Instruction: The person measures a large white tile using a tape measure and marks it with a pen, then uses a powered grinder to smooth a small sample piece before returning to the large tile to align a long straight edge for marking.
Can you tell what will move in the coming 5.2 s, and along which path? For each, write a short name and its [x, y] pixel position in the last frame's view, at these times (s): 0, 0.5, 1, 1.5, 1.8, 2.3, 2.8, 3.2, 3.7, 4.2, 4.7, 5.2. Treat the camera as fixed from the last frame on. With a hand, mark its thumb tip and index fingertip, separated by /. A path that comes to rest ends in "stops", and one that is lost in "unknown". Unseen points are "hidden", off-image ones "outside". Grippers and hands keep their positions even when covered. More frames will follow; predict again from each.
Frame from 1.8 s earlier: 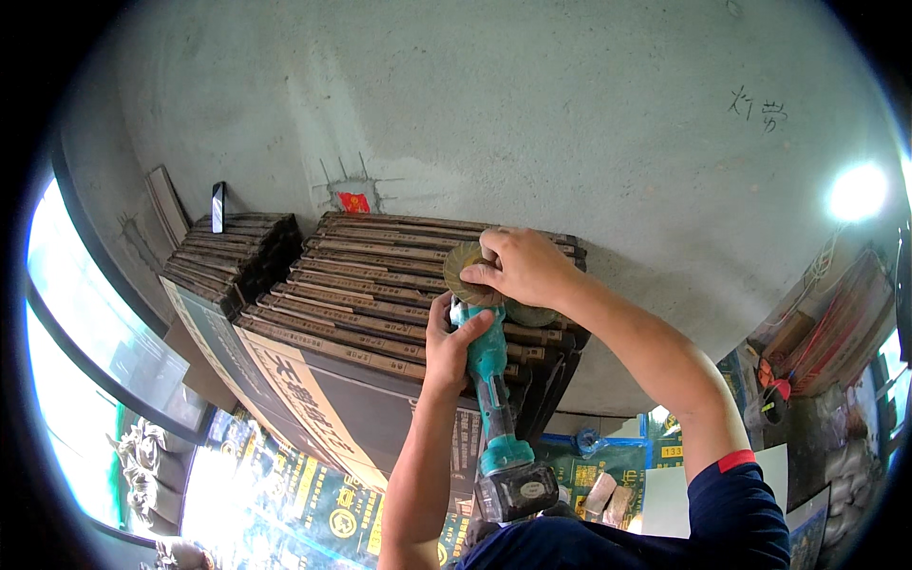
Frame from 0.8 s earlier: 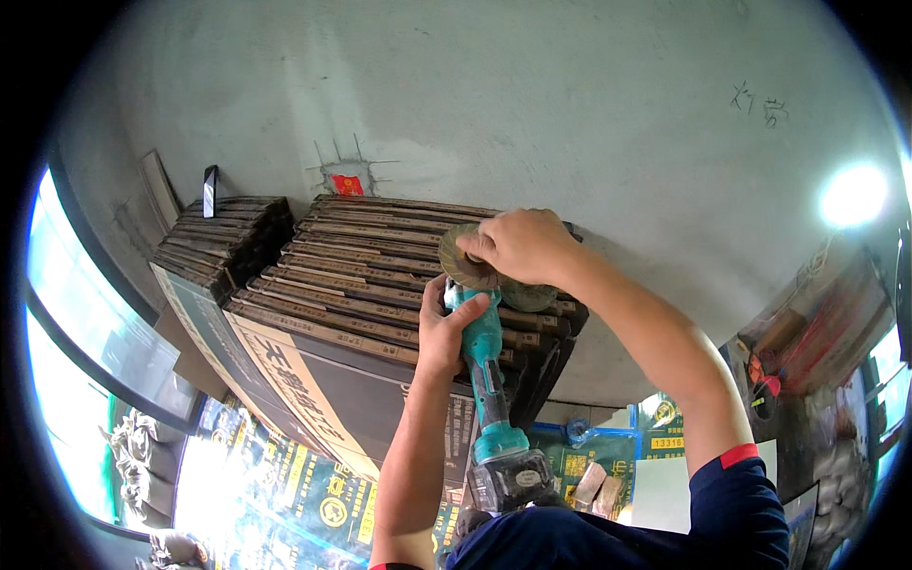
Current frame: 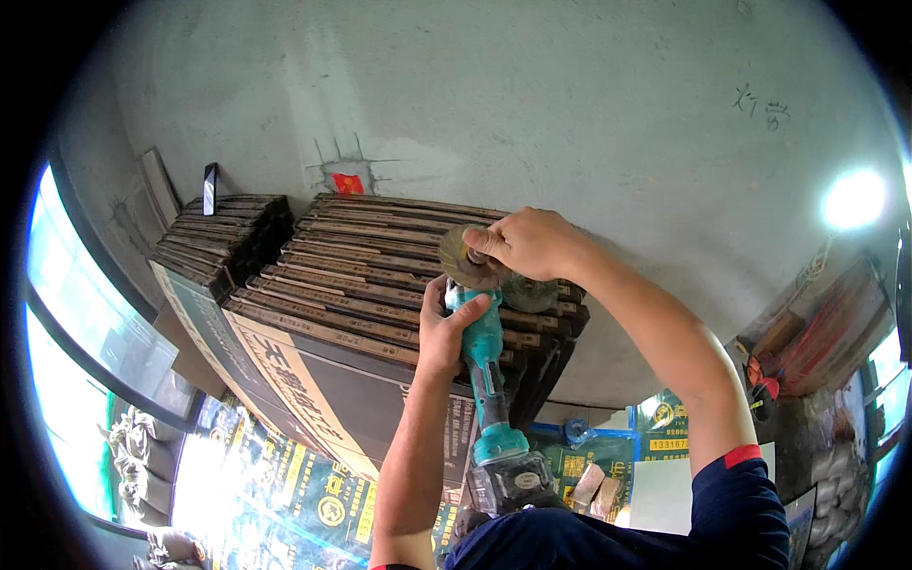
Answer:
teal cordless angle grinder: [487, 376] [490, 379] [490, 378] [492, 377] [490, 376] [491, 377] [490, 377] [493, 379] [491, 376] [498, 380] [461, 367] [439, 371]
left hand: [482, 298]/[461, 277] [486, 297]/[467, 282] [489, 297]/[471, 282] [490, 298]/[470, 283] [489, 297]/[468, 282] [492, 295]/[472, 282] [489, 297]/[470, 274] [494, 301]/[469, 272] [499, 301]/[475, 271] [506, 306]/[478, 278] [473, 294]/[452, 268] [450, 285]/[428, 253]
right hand: [465, 243]/[506, 260] [468, 244]/[500, 254] [457, 249]/[482, 246] [472, 244]/[496, 241] [479, 249]/[502, 243] [471, 252]/[495, 240] [470, 252]/[494, 245] [475, 253]/[494, 243] [425, 249]/[453, 236] [447, 231]/[475, 250] [411, 246]/[422, 250] [436, 219]/[439, 212]

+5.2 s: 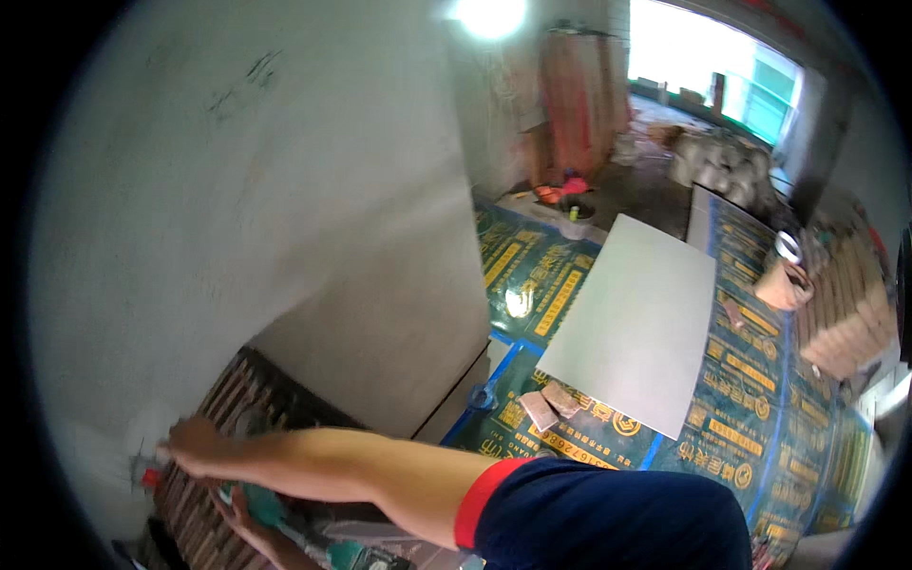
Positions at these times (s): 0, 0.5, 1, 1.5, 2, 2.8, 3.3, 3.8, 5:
teal cordless angle grinder: [302, 530] [299, 524] [223, 446] [203, 416] [200, 419] hidden hidden hidden hidden
left hand: [232, 487]/[210, 476] [235, 498]/[219, 485] [166, 449]/[173, 441] [159, 437]/[164, 459] [173, 433]/[168, 443] [355, 354]/[333, 335] [678, 460]/[676, 459] [750, 399]/[745, 400] [801, 505]/[801, 502]
right hand: [186, 456]/[184, 447] [314, 494]/[335, 488] [625, 435]/[630, 438] [659, 452]/[665, 458] [608, 434]/[613, 441] [658, 508]/[657, 514] [709, 530]/[699, 536] outside outside

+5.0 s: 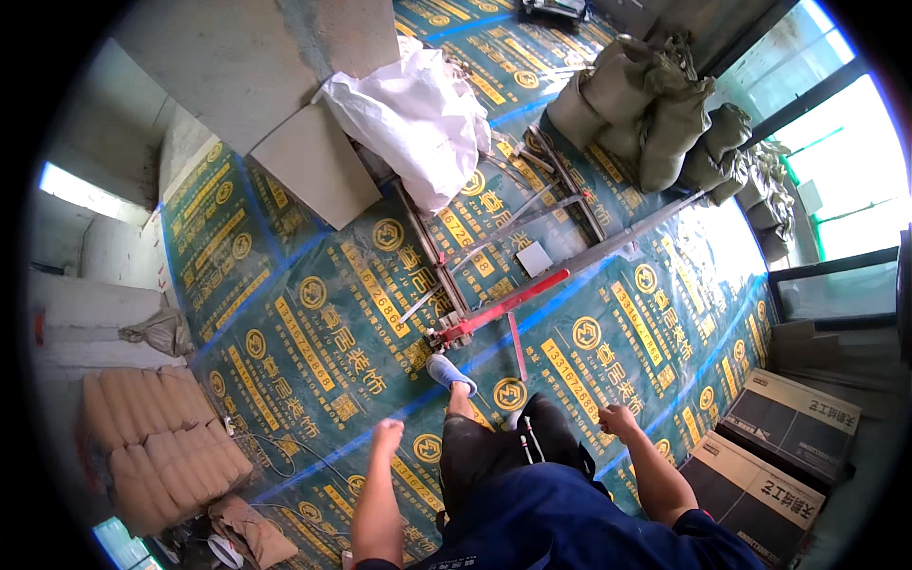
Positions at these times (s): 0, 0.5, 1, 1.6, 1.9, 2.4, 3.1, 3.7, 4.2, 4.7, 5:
long steel ruler: [477, 248] [477, 248] [477, 248] [480, 257] [481, 259] [495, 248] [503, 245] [428, 136] [427, 101] [429, 224] [443, 250]
left hand: [401, 423]/[403, 430] [386, 302]/[382, 306] [447, 247]/[438, 248] [480, 241]/[477, 243] [484, 243]/[481, 245] [484, 244]/[483, 246] [493, 243]/[487, 244] [451, 152]/[449, 153] [415, 125]/[414, 125] [397, 242]/[393, 244] [392, 252]/[388, 255]
right hand: [595, 416]/[601, 415] [576, 310]/[577, 320] [465, 316]/[466, 324] [462, 316]/[465, 322] [461, 328]/[462, 337] [458, 336]/[462, 342] [459, 336]/[461, 341] [453, 340]/[459, 343] [485, 269]/[491, 269] [535, 218]/[539, 218] [530, 213]/[537, 212]

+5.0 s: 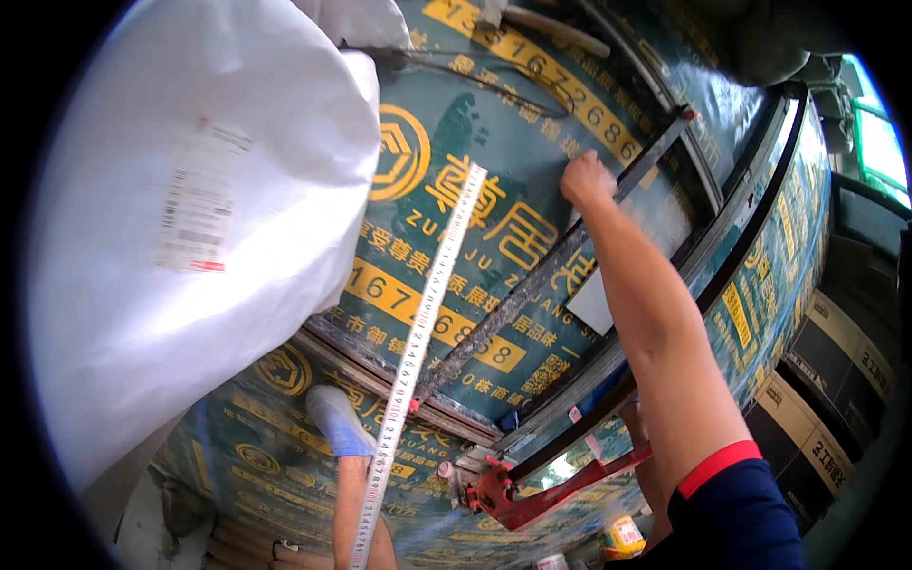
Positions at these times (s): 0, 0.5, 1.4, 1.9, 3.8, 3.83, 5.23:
long steel ruler: [403, 385] [319, 423] outside outside outside outside [689, 523]
white marker pen: [574, 217] outside outside outside outside outside [654, 547]
left hand: outside [324, 540]/[307, 527] outside outside outside outside/[708, 569] [672, 530]/[671, 527]
right hand: [562, 173]/[575, 163] outside/[693, 561] outside outside outside outside [658, 543]/[658, 541]

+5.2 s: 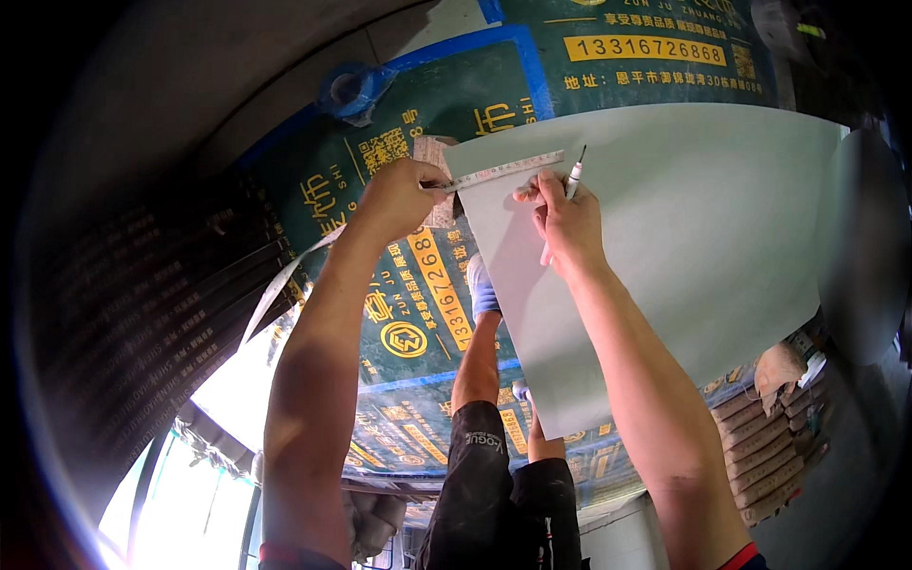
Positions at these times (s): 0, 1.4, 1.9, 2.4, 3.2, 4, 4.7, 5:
long steel ruler: [349, 225] [353, 214] [351, 215] [460, 355] [481, 400] [486, 406] stops
white marker pen: [574, 178] [561, 167] [566, 165] [605, 426] [597, 433] [592, 408] stops
left hand: [441, 197]/[439, 183] [427, 185]/[432, 171] [423, 184]/[427, 168] [487, 355]/[493, 341] [506, 393]/[506, 382] [509, 397]/[510, 387] stops
right hand: [543, 169]/[532, 187] [569, 178]/[556, 200] [573, 174]/[561, 203] [605, 431]/[596, 426] [599, 440]/[590, 433] [594, 415]/[584, 408] [590, 408]/[581, 403] [591, 408]/[582, 410]

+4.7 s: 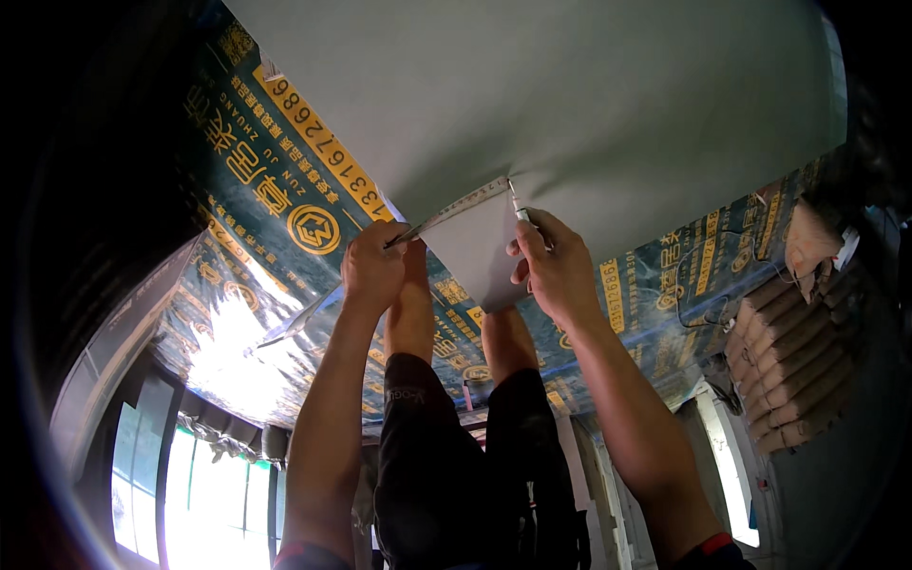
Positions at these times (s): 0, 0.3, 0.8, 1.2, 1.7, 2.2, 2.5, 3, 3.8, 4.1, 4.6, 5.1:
long steel ruler: [368, 261] [369, 259] [418, 320] [509, 400] [528, 343] [530, 315] [524, 300] [516, 291] [503, 284] [499, 287] [498, 282] [501, 275]
white marker pen: [523, 217] [524, 217] [580, 213] [588, 240] [480, 153] [416, 157] [410, 138] [382, 120] [355, 107] [352, 111] [401, 130] [403, 143]
left hand: [396, 246]/[401, 230] [397, 246]/[404, 230] [439, 315]/[442, 302] [545, 370]/[536, 352] [540, 347]/[543, 346] [542, 313]/[549, 312] [525, 300]/[530, 291] [514, 298]/[514, 288] [502, 293]/[504, 286] stops
right hand: [525, 224]/[512, 226] [526, 223]/[518, 237] [541, 228]/[544, 229] [573, 267]/[598, 266] [478, 183]/[499, 159] [424, 183]/[440, 154] [421, 164]/[439, 138] [394, 147]/[415, 118] [369, 135]/[391, 104] [357, 138]/[394, 106] [423, 142]/[406, 120] [412, 148]/[397, 132]

